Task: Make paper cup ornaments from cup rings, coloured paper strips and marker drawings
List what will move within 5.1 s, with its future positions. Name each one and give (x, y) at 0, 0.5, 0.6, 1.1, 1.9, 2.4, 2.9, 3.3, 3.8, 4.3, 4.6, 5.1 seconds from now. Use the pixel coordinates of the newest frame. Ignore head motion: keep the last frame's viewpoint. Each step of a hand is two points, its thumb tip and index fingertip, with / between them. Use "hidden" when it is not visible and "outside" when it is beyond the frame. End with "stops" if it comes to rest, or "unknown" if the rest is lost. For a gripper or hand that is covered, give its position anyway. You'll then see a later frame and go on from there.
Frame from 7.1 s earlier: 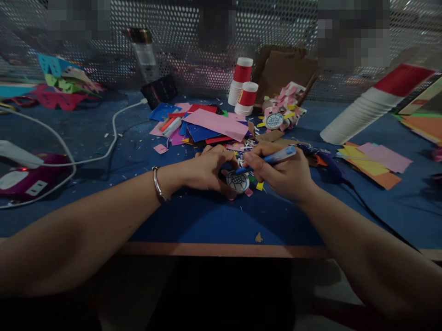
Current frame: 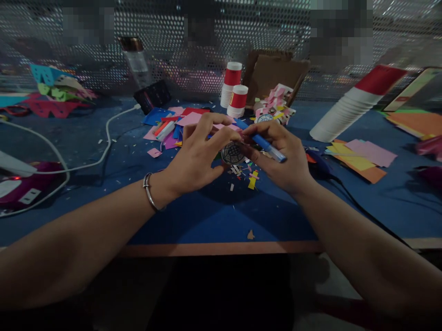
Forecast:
blue marker pen: (264, 145) (270, 144) (271, 141) (237, 158) (225, 169) stops
round paper ornament with blue grid drawing and green strips: (233, 153) (234, 145) (228, 134) (208, 118) (230, 140) (236, 150) (231, 146) (232, 142) (229, 139) (236, 141) (265, 102) (276, 104)
left hand: (225, 163)/(240, 143) (240, 151)/(227, 147) (231, 138)/(222, 138) (207, 115)/(200, 127) (232, 143)/(223, 140) (234, 134)/(227, 146) (231, 145)/(223, 139) (233, 146)/(212, 120) (230, 140)/(211, 119) (209, 128)/(197, 116) (209, 132)/(200, 118) (211, 134)/(203, 120)
right hand: (241, 150)/(245, 140) (244, 142)/(251, 136) (247, 141)/(253, 133) (243, 166)/(230, 156) (244, 139)/(243, 145) (238, 144)/(242, 151) (240, 143)/(241, 151) (243, 144)/(244, 152) (241, 146)/(242, 151) (247, 144)/(249, 149) (275, 115)/(278, 118) (286, 100)/(285, 104)

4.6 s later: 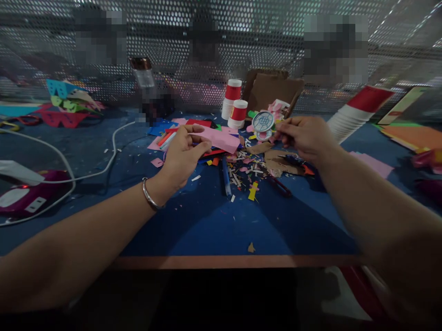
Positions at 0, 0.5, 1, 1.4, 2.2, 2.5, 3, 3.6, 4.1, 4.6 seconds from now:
blue marker pen: (226, 177) (226, 177) (226, 177) (226, 177) (228, 166) (237, 160) (249, 164) (291, 128) (264, 151) (243, 159)
round paper ornament with blue grid drawing and green strips: (263, 122) (275, 120) stops
left hand: (211, 144)/(202, 131) (213, 146)/(206, 133) (242, 197)/(250, 200) (249, 224)/(251, 226) (228, 182)/(216, 185) (234, 176)/(224, 184) (235, 176)/(231, 184) (211, 162)/(219, 162) stops
right hand: (274, 128)/(277, 132) (284, 114)/(283, 117) unknown

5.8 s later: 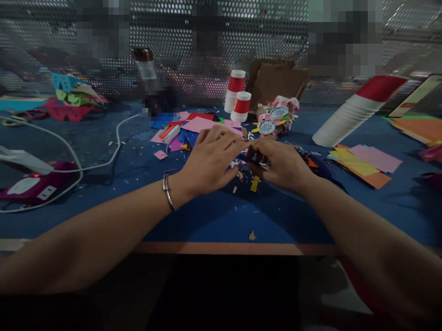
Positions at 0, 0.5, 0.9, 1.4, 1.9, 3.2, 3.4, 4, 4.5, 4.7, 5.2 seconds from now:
brown cardboard strip: hidden hidden hidden hidden hidden (222, 136) (223, 140) (224, 135) (224, 142) (223, 145) (225, 149)
left hand: (238, 163)/(246, 146) (231, 161)/(229, 163) (231, 159)/(237, 154) (237, 156)/(227, 162) (237, 151)/(226, 161) (239, 148)/(237, 144) (247, 151)/(243, 149) (232, 133)/(234, 142) (208, 107)/(216, 126) (203, 108)/(206, 123) (220, 129)/(223, 119)
right hand: (250, 164)/(249, 160) (247, 166)/(246, 166) (251, 165)/(249, 166) (248, 154)/(247, 150) (244, 153)/(240, 139) (240, 154)/(245, 159) (242, 156)/(248, 160) (244, 157)/(250, 166) (241, 165)/(249, 169) stops

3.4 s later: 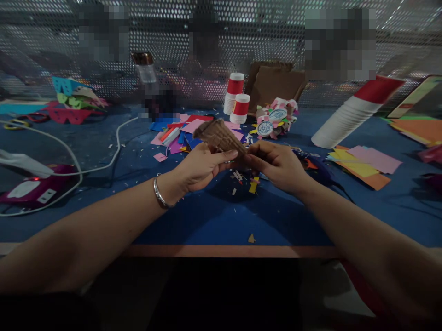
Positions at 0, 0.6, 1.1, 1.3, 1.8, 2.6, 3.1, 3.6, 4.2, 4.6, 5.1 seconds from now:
brown cardboard strip: (222, 143) (223, 138) (224, 145) (223, 147) (224, 151) (224, 185) (218, 204) (228, 196) (231, 191) (216, 211) (235, 211)
left hand: (246, 153)/(242, 151) (231, 135)/(233, 145) (207, 110)/(215, 128) (202, 111)/(206, 125) (219, 132)/(222, 121) (237, 179)/(225, 187) (230, 201)/(219, 211) (267, 190)/(234, 195) (262, 185)/(239, 191) (263, 214)/(243, 221) (275, 182)/(273, 206)
right hand: (241, 158)/(248, 162) (243, 160)/(250, 168) (240, 167)/(248, 171) (240, 169)/(247, 171) (242, 168)/(247, 170) (236, 192)/(245, 188) (229, 210)/(239, 213) (243, 187)/(265, 197) (246, 187)/(266, 191) (246, 208)/(249, 219) (265, 187)/(276, 202)

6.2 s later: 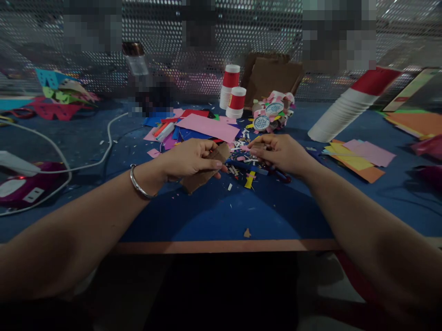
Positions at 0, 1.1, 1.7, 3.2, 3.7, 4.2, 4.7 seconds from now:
brown cardboard strip: (206, 168) (198, 147) (224, 160) (250, 145) stops
short stack of red and white paper cups: (236, 102) (236, 102) (236, 102) (236, 102) (235, 102) (233, 90) (237, 114)
left hand: (223, 165)/(226, 159) (212, 150)/(211, 144) (224, 170)/(233, 160) (227, 160)/(233, 156) (226, 158)/(232, 153) (220, 143)/(210, 120) (230, 149)/(218, 120)
right hand: (247, 151)/(247, 150) (253, 151)/(250, 147) (238, 157)/(236, 155) (248, 106)/(247, 104) (246, 94)/(242, 93) (251, 87)/(250, 85) (255, 119)/(261, 112)

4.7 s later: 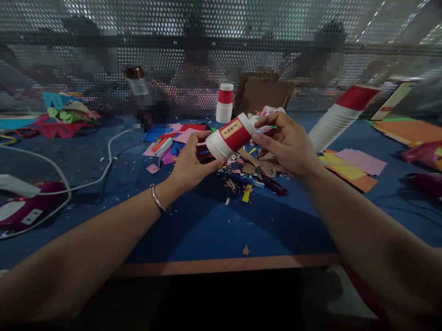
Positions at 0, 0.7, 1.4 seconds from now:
short stack of red and white paper cups: (231, 137) (236, 150) (235, 153)
right hand: (248, 137)/(255, 130) (245, 145)/(249, 137) (244, 145)/(246, 142)

